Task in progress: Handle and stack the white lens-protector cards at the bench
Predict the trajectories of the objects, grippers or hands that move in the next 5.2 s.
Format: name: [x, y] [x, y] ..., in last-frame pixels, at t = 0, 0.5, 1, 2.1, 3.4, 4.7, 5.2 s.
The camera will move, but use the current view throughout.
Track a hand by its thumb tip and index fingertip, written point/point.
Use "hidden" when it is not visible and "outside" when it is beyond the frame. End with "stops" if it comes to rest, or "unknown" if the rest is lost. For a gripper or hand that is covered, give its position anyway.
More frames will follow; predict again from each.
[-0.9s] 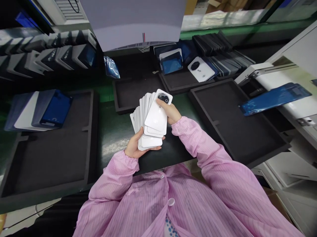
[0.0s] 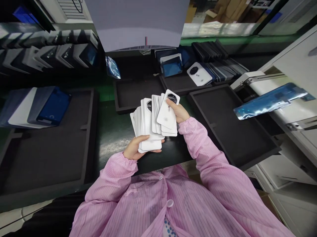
stack of white phone-back cards: [155, 120] [155, 120] [155, 120] [156, 125] [157, 128] [158, 133] [158, 128]
left hand: [151, 135]/[158, 130] [150, 134]/[159, 133] [151, 134]/[159, 133] [153, 136]/[155, 127] [153, 146]/[167, 139] [169, 155]/[169, 139] [164, 148]/[159, 122]
right hand: [166, 98]/[165, 102] [171, 97]/[166, 102] [172, 98]/[167, 101] [164, 109]/[161, 109] [167, 115]/[164, 110] [170, 149]/[161, 108] [156, 148]/[168, 110]

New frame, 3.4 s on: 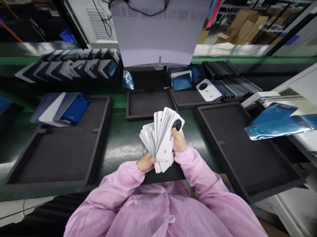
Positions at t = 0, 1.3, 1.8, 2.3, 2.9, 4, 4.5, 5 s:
stack of white phone-back cards: [162, 139] [162, 144] [162, 139] [154, 138] [158, 146] [161, 149] [161, 150] [159, 151]
left hand: [156, 157]/[170, 152] [172, 169]/[172, 151] [167, 160]/[164, 133] unknown
right hand: [173, 127]/[170, 122] [173, 162]/[167, 120] [159, 160]/[174, 122] [153, 154]/[159, 127] [166, 144]/[162, 126] [169, 144]/[164, 126] [169, 141]/[161, 128] [167, 146]/[159, 130]

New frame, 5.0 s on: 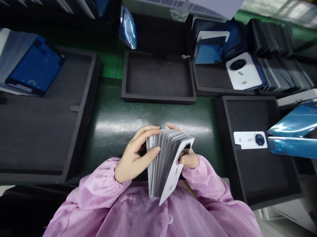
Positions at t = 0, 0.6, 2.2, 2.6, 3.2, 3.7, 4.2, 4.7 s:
stack of white phone-back cards: [167, 163] [166, 161] [179, 170] [177, 170] [184, 154] hidden hidden hidden
left hand: [158, 148]/[162, 133] [156, 146]/[160, 135] [162, 162]/[165, 132] [162, 163]/[164, 132] [177, 193]/[189, 169] unknown
right hand: [181, 160]/[169, 125] [179, 162]/[168, 126] [189, 149]/[160, 130] [185, 148]/[162, 129] [194, 162]/[199, 116] unknown

